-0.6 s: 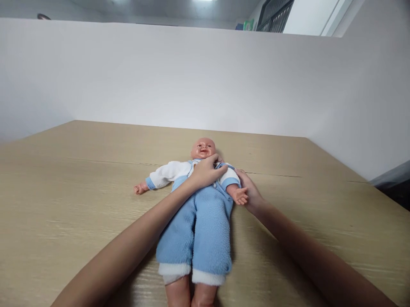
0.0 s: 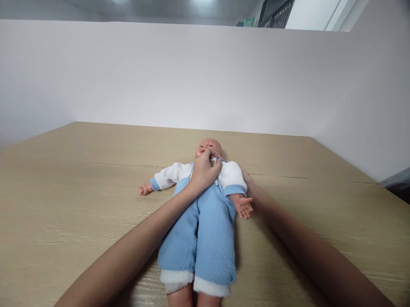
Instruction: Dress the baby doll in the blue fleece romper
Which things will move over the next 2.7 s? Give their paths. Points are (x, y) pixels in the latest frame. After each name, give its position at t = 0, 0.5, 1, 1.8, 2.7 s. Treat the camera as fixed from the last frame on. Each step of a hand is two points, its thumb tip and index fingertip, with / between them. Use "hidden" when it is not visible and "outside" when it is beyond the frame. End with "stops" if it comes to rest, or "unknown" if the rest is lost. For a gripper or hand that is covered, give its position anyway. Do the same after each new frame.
left hand: (220, 160)/(220, 159) (225, 169)/(224, 165) (213, 166)/(209, 160) (184, 181)/(183, 182) (241, 180)/(242, 171)

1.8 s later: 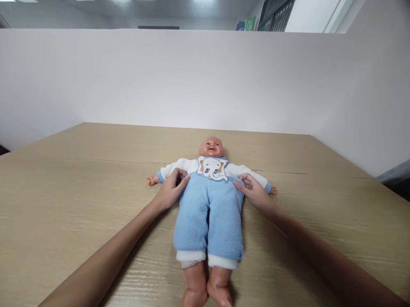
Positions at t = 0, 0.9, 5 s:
baby doll in blue fleece romper: (210, 193) (209, 194) (199, 186)
left hand: (189, 176)/(188, 177) (243, 175)/(243, 167) (209, 138)/(209, 136)
right hand: (235, 182)/(239, 183) (260, 188)/(267, 170) (240, 190)/(238, 188)

